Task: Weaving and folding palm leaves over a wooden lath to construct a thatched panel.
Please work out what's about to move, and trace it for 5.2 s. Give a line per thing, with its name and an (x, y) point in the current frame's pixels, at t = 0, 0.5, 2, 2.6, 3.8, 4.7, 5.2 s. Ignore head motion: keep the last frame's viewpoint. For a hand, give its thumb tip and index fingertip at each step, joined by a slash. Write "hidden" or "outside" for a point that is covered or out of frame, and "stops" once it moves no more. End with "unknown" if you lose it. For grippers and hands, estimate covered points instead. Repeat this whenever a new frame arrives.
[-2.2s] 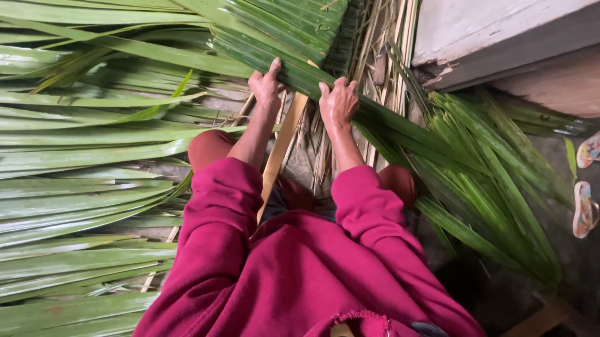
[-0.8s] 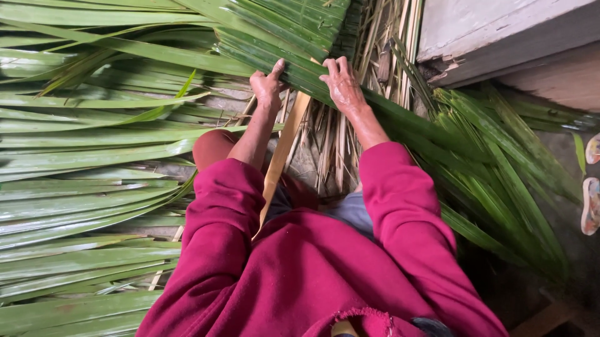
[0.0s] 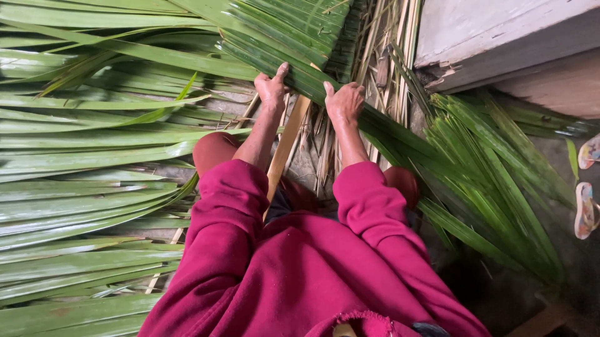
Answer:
long dark green palm leaf: (367, 115) (364, 115) (353, 116) (353, 118) (350, 114) stops
left hand: (284, 65)/(271, 77) (278, 62)/(270, 74) (280, 68)/(275, 72) (281, 70)/(276, 73) (292, 75)/(287, 82) (295, 80)/(290, 90) (297, 80)/(290, 91)
right hand: (328, 82)/(353, 89) (320, 79)/(337, 95) (309, 80)/(325, 93) (308, 82)/(324, 95) (306, 80)/(322, 91) stops

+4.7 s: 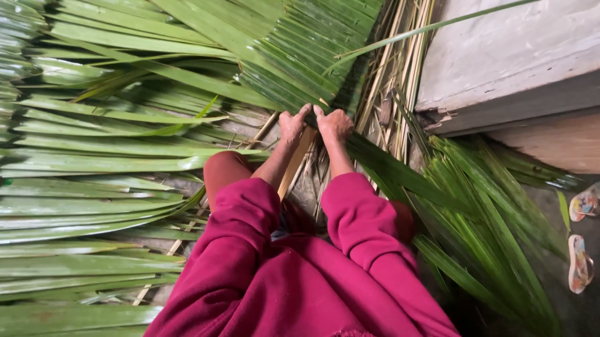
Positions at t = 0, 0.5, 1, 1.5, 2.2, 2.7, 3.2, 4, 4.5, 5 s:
left hand: (309, 105)/(303, 114) (312, 105)/(303, 115) (317, 97)/(320, 73) (320, 126)/(320, 107) (306, 104)/(301, 109) (306, 105)/(301, 108) (307, 105)/(302, 110) (306, 105)/(303, 111) stops

